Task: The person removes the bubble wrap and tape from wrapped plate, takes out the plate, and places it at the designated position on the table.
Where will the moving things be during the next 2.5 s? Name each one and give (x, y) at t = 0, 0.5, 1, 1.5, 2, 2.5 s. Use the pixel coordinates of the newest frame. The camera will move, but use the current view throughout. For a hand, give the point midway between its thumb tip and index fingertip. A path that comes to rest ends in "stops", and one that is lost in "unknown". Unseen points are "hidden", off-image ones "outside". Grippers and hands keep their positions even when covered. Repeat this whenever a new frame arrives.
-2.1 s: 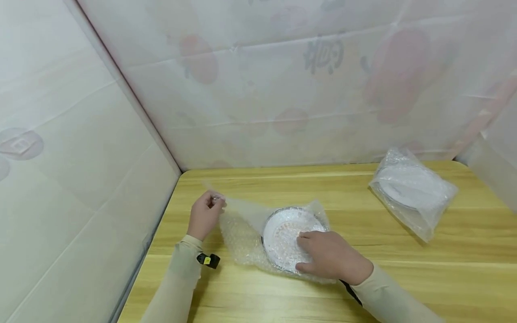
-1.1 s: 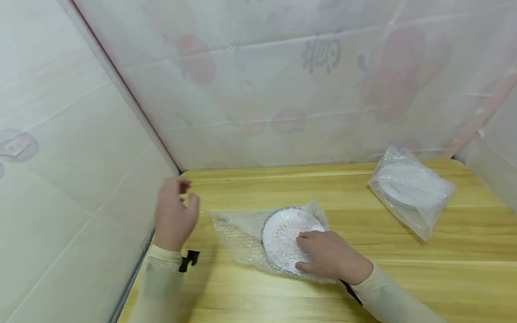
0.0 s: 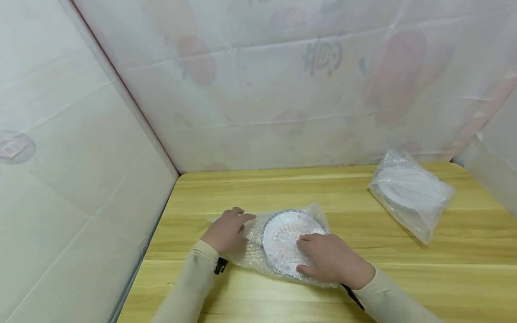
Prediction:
clear bubble wrap sheet: (278, 244) (278, 244) (278, 244) (280, 244) (282, 243) (282, 234)
left hand: (256, 224) (252, 227) (262, 228) (288, 253) (288, 253) (287, 246)

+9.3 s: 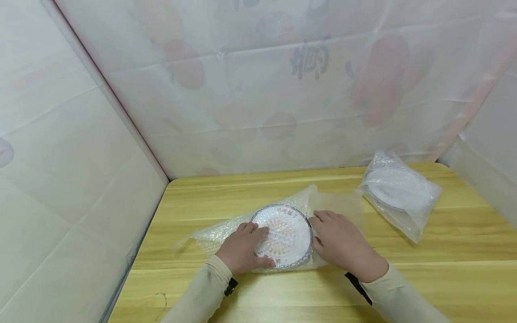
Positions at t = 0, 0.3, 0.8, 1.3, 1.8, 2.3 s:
left hand: (279, 249) (276, 250) (270, 255) (271, 255) (273, 254) (274, 253)
right hand: (321, 229) (326, 230) (332, 236) (331, 234) (330, 240) (323, 244)

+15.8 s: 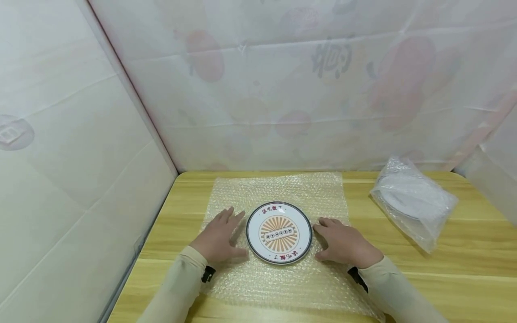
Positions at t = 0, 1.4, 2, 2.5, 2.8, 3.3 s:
right hand: (323, 244) (322, 243) (318, 242) (316, 236) (316, 238) (316, 241)

